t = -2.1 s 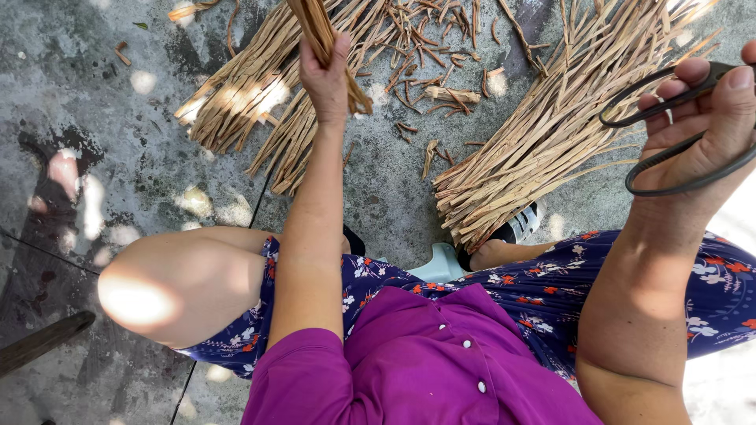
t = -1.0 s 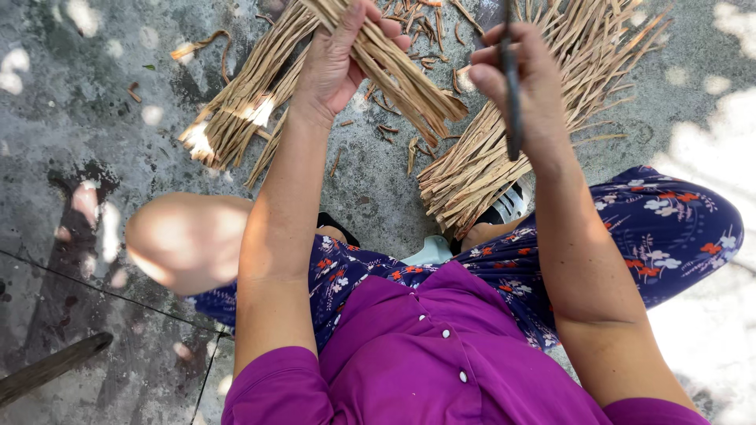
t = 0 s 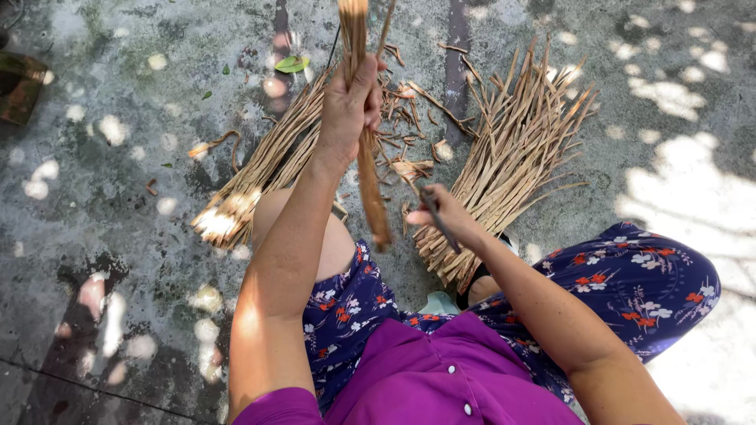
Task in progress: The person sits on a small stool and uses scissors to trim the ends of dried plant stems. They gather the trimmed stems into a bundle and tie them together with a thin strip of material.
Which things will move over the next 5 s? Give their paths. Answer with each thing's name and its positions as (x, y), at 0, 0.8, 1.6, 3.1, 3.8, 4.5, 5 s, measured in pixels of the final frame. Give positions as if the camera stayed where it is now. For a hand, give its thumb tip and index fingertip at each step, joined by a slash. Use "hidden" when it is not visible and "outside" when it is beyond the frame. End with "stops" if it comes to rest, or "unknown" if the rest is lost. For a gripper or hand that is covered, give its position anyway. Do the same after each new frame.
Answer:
black-handled scissors: (430, 208) (494, 129) (481, 135) (486, 135) (490, 138) (496, 132) (495, 134)
bunch of dried stems: (358, 100) (394, 116) (385, 107) (376, 117) (375, 123) (343, 105) (343, 113)
left hand: (371, 66)/(388, 78) (388, 125)/(396, 120) (382, 119)/(384, 88) (369, 123)/(372, 110) (369, 127)/(371, 120) (332, 110)/(338, 110) (331, 119)/(336, 125)
right hand: (408, 217)/(418, 201) (468, 159)/(483, 128) (466, 164)/(472, 140) (464, 161)/(480, 132) (465, 159)/(485, 126) (470, 154)/(485, 132) (467, 155)/(481, 133)

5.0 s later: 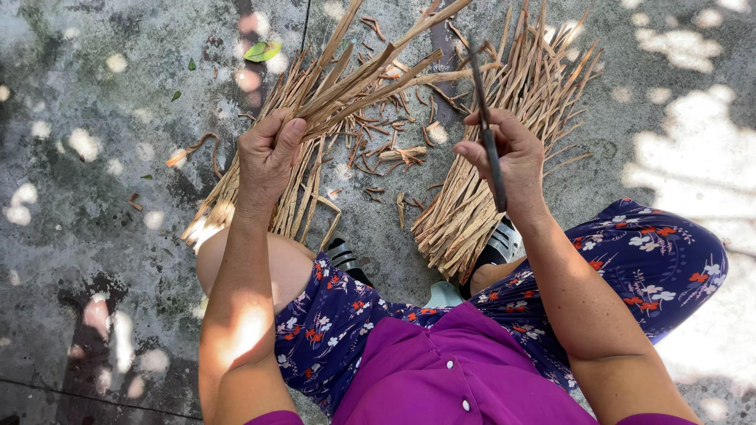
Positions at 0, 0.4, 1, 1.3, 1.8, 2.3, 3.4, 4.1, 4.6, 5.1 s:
black-handled scissors: (484, 120) (512, 98) (469, 121) (476, 118) (483, 117) (481, 113) (444, 105) (502, 105) (679, 108) (654, 99)
bunch of dried stems: (313, 114) (325, 127) (315, 129) (321, 133) (272, 112) (303, 126) (284, 127) (490, 105) (501, 130) (487, 168)
left hand: (300, 124)/(308, 129) (310, 136)/(316, 137) (296, 140)/(305, 135) (304, 143)/(314, 138) (252, 121)/(267, 123) (280, 137)/(292, 133) (252, 89)/(284, 85) (439, 142)/(436, 98) (510, 159)/(493, 134) (485, 227)/(467, 196)
right hand: (455, 148)/(469, 120) (484, 124)/(494, 99) (454, 148)/(456, 129) (456, 142)/(460, 126) (468, 131)/(463, 121) (464, 134)/(462, 124) (414, 142)/(425, 101) (460, 106)/(478, 81) (717, 78)/(699, 64) (686, 80)/(656, 76)

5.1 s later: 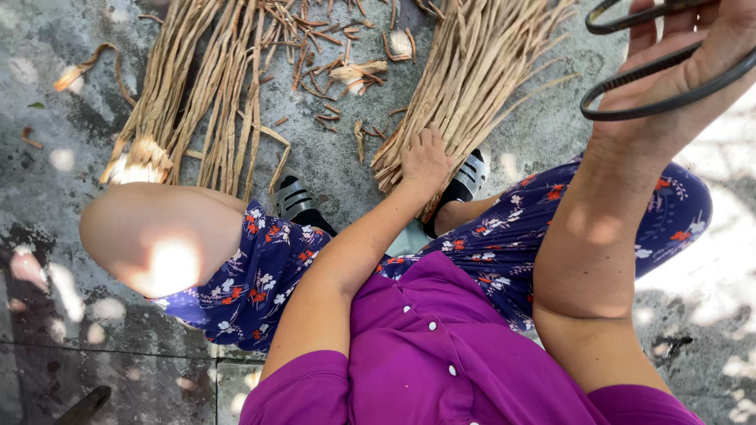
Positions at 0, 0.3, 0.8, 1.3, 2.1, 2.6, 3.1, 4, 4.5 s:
black-handled scissors: (685, 47) (593, 58) (564, 64) (534, 43) (558, 52) (558, 41) (397, 106) (348, 156) (394, 92)
bunch of dried stems: (234, 100) (234, 100) (234, 100) (216, 111) (172, 84) (126, 82) (129, 143) (139, 150) (171, 135)
left hand: (449, 163)/(430, 128) (442, 151)/(423, 122) (275, 160)/(224, 140) (261, 164)/(246, 156) (252, 85)/(255, 87) (165, 22)/(198, 15) (158, 43)/(196, 34) (218, 41)/(235, 47) (241, 69)/(233, 34)
right hand: (740, 26)/(696, 9) (634, 25)/(608, 20) (600, 39)/(576, 44) (563, 12)/(543, 20) (585, 33)/(559, 31) (534, 37)/(547, 9) (351, 152)/(367, 105) (333, 153)/(333, 129) (365, 120)/(364, 90)

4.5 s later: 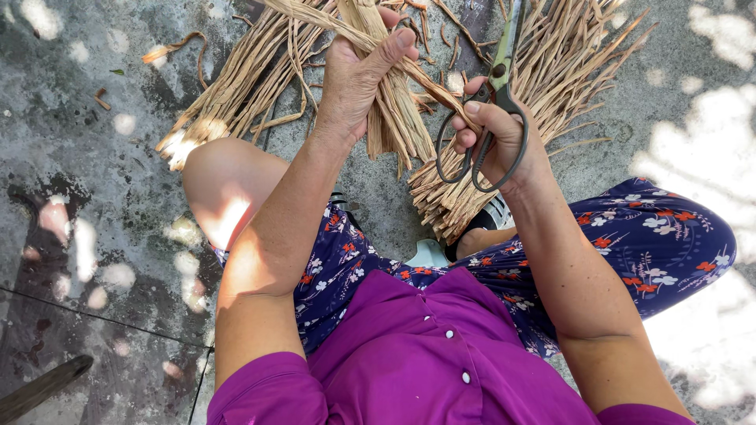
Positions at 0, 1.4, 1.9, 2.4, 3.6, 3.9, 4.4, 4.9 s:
black-handled scissors: (499, 89) (483, 94) (450, 117) (443, 114) (482, 91) (461, 105) (437, 121) (412, 212)
bunch of dried stems: (372, 53) (373, 51) (348, 56) (351, 55) (390, 68) (371, 55) (386, 56) (329, 87)
left hand: (403, 40)/(395, 22) (393, 46)/(386, 30) (346, 18)/(352, 21) (368, 37)/(374, 45) (415, 63)/(418, 58) (381, 34)/(382, 29) (404, 53)/(412, 64) outside/(331, 1)
right hand: (471, 105)/(472, 86) (456, 114)/(457, 93) (421, 138)/(433, 113) (418, 130)/(437, 100) (448, 104)/(463, 83) (433, 127)/(447, 104) (399, 145)/(420, 116) (394, 214)/(399, 191)

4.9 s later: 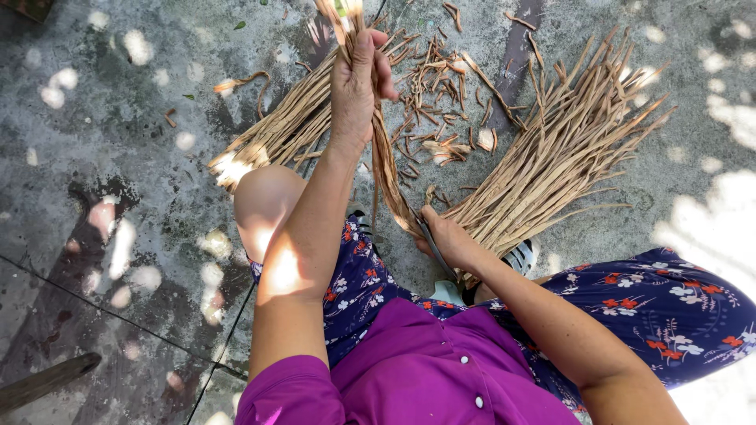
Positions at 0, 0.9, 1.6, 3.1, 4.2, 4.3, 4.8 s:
black-handled scissors: (432, 242) (526, 146) (524, 149) (562, 142) (557, 139) (558, 137) (585, 125)
bunch of dried stems: (372, 118) (442, 116) (439, 119) (430, 120) (430, 118) (426, 113) (429, 122)
left hand: (362, 40)/(388, 46) (458, 124)/(464, 119) (456, 130)/(458, 121) (449, 132)/(453, 120) (446, 128)/(456, 126) (443, 125)/(453, 120) (443, 131)/(451, 127)
right hand: (415, 242)/(422, 220) (495, 171)/(519, 138) (497, 174)/(516, 144) (528, 157)/(546, 136) (524, 152)/(535, 137) (528, 148)/(538, 137) (549, 137)/(565, 122)

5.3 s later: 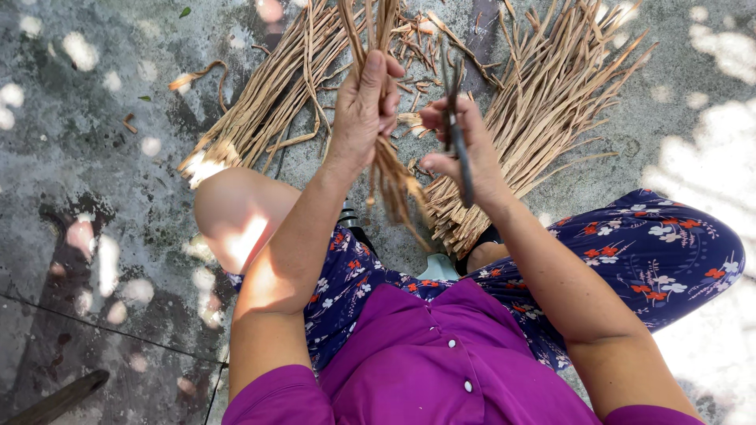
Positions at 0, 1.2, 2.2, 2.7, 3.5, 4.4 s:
black-handled scissors: (452, 120) hidden (630, 130) (603, 133) (582, 113) (607, 106)
bunch of dried stems: (376, 100) (504, 151) (495, 152) hidden hidden hidden
bunch of dried stems: hidden hidden (289, 133) (289, 133) (297, 145) (312, 99)
left hand: (373, 61)/(402, 79) (515, 175)/(499, 153) (468, 179)/(444, 150) (335, 163)/(316, 146) (286, 175)/(282, 165) (339, 108)/(339, 110)

